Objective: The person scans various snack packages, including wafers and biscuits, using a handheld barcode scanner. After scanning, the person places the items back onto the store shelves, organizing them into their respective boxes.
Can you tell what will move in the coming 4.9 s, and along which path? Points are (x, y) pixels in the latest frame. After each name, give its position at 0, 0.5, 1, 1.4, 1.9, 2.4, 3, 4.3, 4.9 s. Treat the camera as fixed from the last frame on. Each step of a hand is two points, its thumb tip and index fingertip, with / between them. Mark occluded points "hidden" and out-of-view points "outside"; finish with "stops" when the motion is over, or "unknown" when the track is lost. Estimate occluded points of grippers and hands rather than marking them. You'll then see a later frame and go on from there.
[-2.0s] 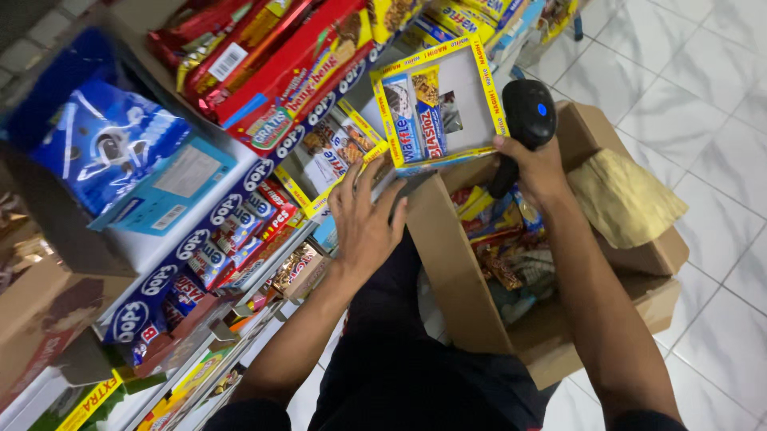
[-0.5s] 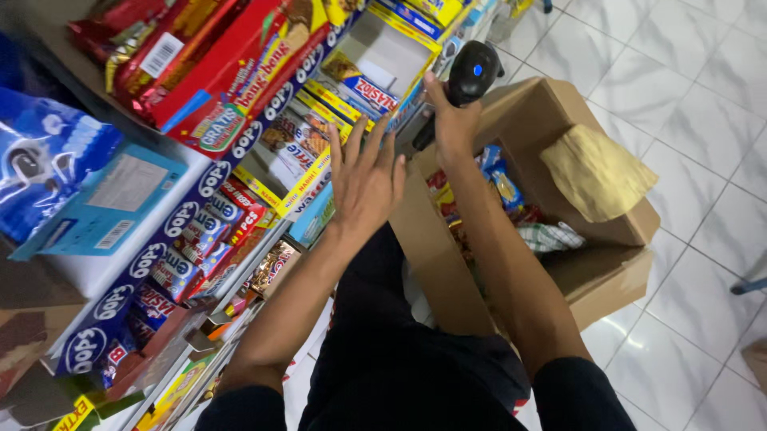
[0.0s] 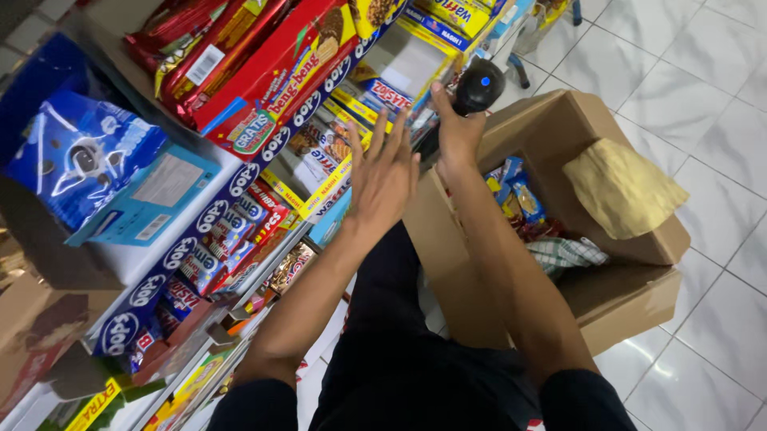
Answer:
black handheld barcode scanner: (476, 90) (521, 147) (456, 194) (455, 196) (460, 190) (539, 196) (527, 242) (572, 251) (558, 283)
yellow wafer packet: hidden (466, 184) hidden hidden hidden (499, 169) (476, 195) (517, 190) (492, 231)
yellow wafer packet: hidden hidden hidden hidden hidden (501, 189) (486, 225) (515, 228) (507, 257)
left hand: (418, 155)/(404, 124) (467, 208)/(456, 210) (464, 209)/(452, 216) (465, 201)/(453, 209) (467, 205)/(458, 208) (474, 223)/(468, 211) (488, 243)/(495, 219) (520, 233)/(513, 220) (501, 263)/(501, 234)
right hand: (436, 89)/(441, 93) (503, 175)/(504, 167) (467, 199)/(465, 188) (464, 200)/(459, 193) (471, 203)/(475, 201) (514, 228)/(547, 204) (485, 265)/(498, 239) (530, 255)/(537, 252) (506, 285)/(526, 271)

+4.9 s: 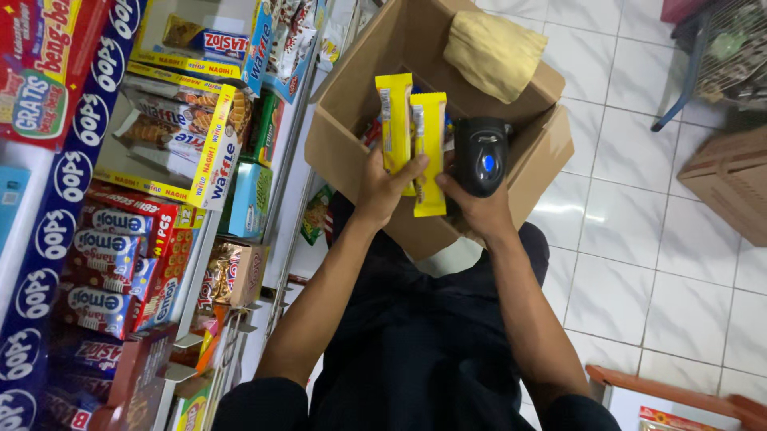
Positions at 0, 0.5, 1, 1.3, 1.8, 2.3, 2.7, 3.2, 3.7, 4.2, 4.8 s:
black handheld barcode scanner: (481, 156) (491, 135) (495, 85) (490, 71) (490, 91) (467, 106) (459, 112) (451, 116) (440, 115) (433, 158) (443, 154)
yellow wafer packet: (395, 126) (416, 130) (408, 93) (399, 90) (397, 108) (368, 96) (364, 109) (373, 141) (358, 137) stops
yellow wafer packet: (429, 153) (433, 168) (442, 124) (439, 113) (427, 152) (402, 152) (397, 162) (395, 171) (385, 163) (384, 149) (386, 148)
left hand: (424, 159)/(416, 136) (432, 172)/(427, 140) (429, 134)/(419, 103) (424, 129)/(414, 108) (413, 144)/(412, 119) (404, 139)/(390, 114) (401, 141)/(389, 123) (393, 185)/(392, 157) (377, 178)/(381, 152) (377, 167)/(375, 143) (378, 167)/(374, 144)
right hand: (439, 179)/(450, 159) (449, 155)/(459, 147) (456, 107)/(474, 85) (450, 96)/(468, 69) (445, 117)/(464, 90) (423, 132)/(437, 112) (414, 134)/(429, 118) (408, 145)/(422, 125) (407, 141)/(426, 121) (426, 187)/(429, 168) (437, 186)/(434, 163)

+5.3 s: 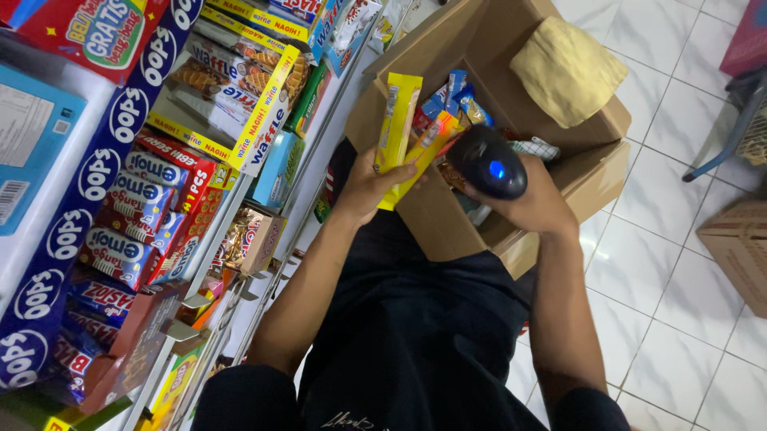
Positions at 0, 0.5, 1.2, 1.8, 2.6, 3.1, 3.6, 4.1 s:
black handheld barcode scanner: (488, 163) (518, 124) (480, 113) (452, 120) (445, 180) (520, 117) (487, 135) (504, 118)
yellow wafer packet: (397, 132) (377, 115) (420, 102) (374, 107) (368, 97) (384, 106) (382, 94) (407, 108)
yellow wafer packet: (424, 151) (459, 171) (471, 159) (420, 117) (456, 98) (460, 113) (443, 128) (423, 138)
left hand: (413, 170)/(414, 146) (411, 153)/(410, 141) (432, 149)/(433, 144) (404, 132)/(401, 127) (405, 118)/(407, 114) (427, 139)/(429, 138) (416, 129)/(416, 124) (434, 140)/(439, 137)
right hand: (466, 194)/(471, 173) (471, 152)/(487, 128) (458, 154)/(461, 123) (462, 138)/(473, 96) (416, 204)/(425, 192) (473, 130)/(488, 114) (456, 159)/(467, 144) (462, 140)/(470, 119)

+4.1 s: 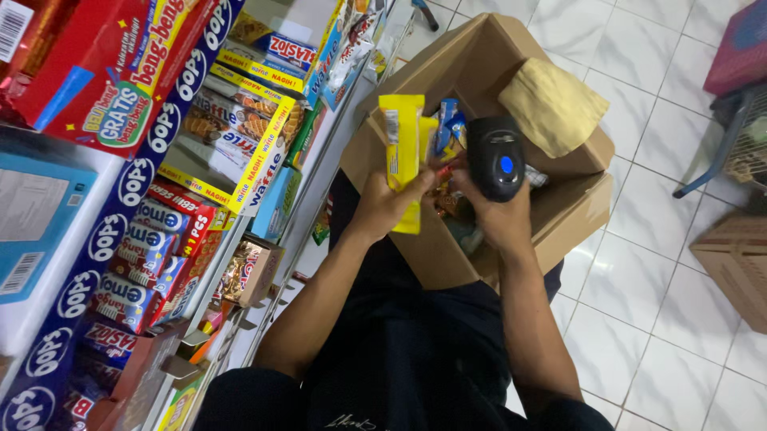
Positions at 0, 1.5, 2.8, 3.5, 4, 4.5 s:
black handheld barcode scanner: (495, 157) (457, 202) (505, 200) outside outside outside
yellow wafer packet: (403, 146) (385, 169) (423, 151) (401, 11) (397, 4) outside
yellow wafer packet: (418, 174) (402, 182) (441, 122) outside outside outside
left hand: (428, 177)/(434, 173) (408, 198)/(399, 172) (437, 126)/(445, 130) (403, 55)/(421, 21) (401, 41)/(413, 10) (425, 35)/(423, 15)
right hand: (455, 177)/(463, 157) (459, 234)/(455, 206) (459, 180)/(482, 179) outside outside outside

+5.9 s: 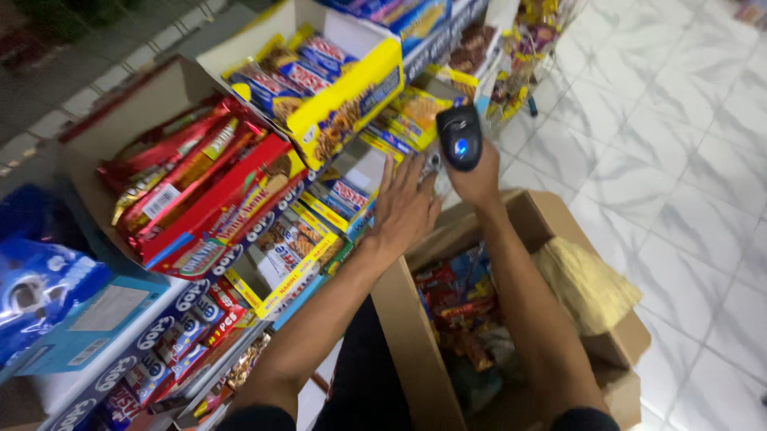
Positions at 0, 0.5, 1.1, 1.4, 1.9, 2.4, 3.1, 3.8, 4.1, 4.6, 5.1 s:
black handheld barcode scanner: (459, 136) (504, 225) (485, 316) (488, 268) (601, 309) (721, 398) (747, 414) (585, 324) (456, 275) (434, 281) (452, 256)
green and white checked cloth: hidden (514, 315) (506, 346) (464, 289) (519, 315) (577, 352) (614, 363) (609, 370) (616, 359) stops
left hand: (438, 199)/(431, 171) (455, 274)/(439, 271) (447, 284)/(428, 289) (455, 294)/(449, 272) (518, 319)/(523, 279) (607, 347)/(621, 302) (589, 357)/(581, 340) (492, 320)/(493, 303) (448, 287)/(430, 292) stops
right hand: (441, 150)/(454, 136) (487, 251)/(489, 236) (497, 338)/(497, 323) (492, 303)/(503, 277) (551, 331)/(573, 300) (654, 395)/(681, 383) (675, 419)/(704, 393) (577, 364)/(604, 338) (469, 301)/(477, 281) (457, 298)/(445, 280) (464, 288)/(469, 263)

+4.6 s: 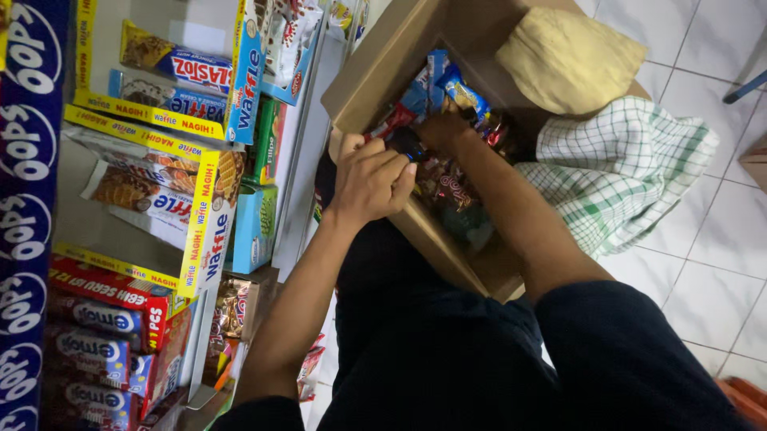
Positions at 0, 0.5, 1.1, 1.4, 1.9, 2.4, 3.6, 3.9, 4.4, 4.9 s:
black handheld barcode scanner: (406, 142) (416, 110) (507, 185) (514, 235) (469, 285) (503, 232) (539, 205) (557, 201) (608, 203) (554, 193)
red snack packet: hidden (427, 139) (455, 210) (416, 212) (409, 227) (402, 241) (384, 225) (391, 219) (389, 245) (380, 227)
blue and yellow Blastoz bar: hidden hidden (432, 149) (446, 191) (434, 212) (440, 246) (406, 191) (429, 187) (484, 172) (431, 198)
left hand: (414, 164)/(397, 178) (419, 168)/(402, 178) (487, 256)/(462, 185) (442, 249)/(446, 217) (425, 263)/(426, 210) (435, 267)/(436, 236) (422, 223)/(415, 185) (427, 216)/(422, 189) (421, 246)/(430, 229) (432, 223)/(422, 185)
right hand: (438, 152)/(419, 136) (442, 147)/(440, 111) (459, 240)/(470, 201) (469, 267)/(480, 245) (498, 324)/(481, 286) (450, 265)/(464, 233) (479, 223)/(496, 206) (496, 229)/(513, 200) (547, 228)/(561, 196) (489, 226)/(512, 197)

